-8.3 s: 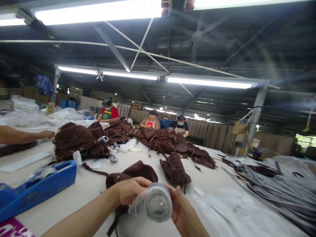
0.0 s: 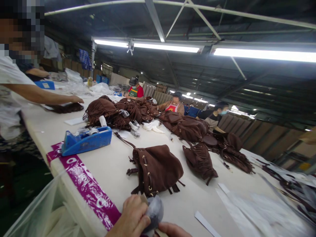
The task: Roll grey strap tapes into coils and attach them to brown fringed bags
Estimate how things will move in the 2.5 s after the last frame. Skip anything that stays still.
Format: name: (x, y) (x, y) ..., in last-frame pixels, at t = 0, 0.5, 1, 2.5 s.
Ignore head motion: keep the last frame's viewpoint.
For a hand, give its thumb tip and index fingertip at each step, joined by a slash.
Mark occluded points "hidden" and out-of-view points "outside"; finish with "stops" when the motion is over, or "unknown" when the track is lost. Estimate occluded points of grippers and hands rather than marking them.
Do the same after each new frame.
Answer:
coiled grey strap: (154, 212) (154, 212) (146, 211) (153, 199)
left hand: (150, 214)/(147, 222) (150, 220)/(147, 220) (142, 229)/(144, 221) (154, 205)/(155, 201)

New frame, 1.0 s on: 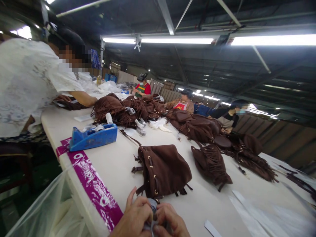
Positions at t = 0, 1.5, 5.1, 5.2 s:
coiled grey strap: (151, 214) (158, 203) (180, 199) (181, 203)
left hand: (146, 232)/(149, 224) (159, 210)/(161, 205) (184, 206)/(176, 203) (185, 210)/(177, 205)
right hand: (157, 229)/(158, 232) (167, 194)/(166, 203) unknown

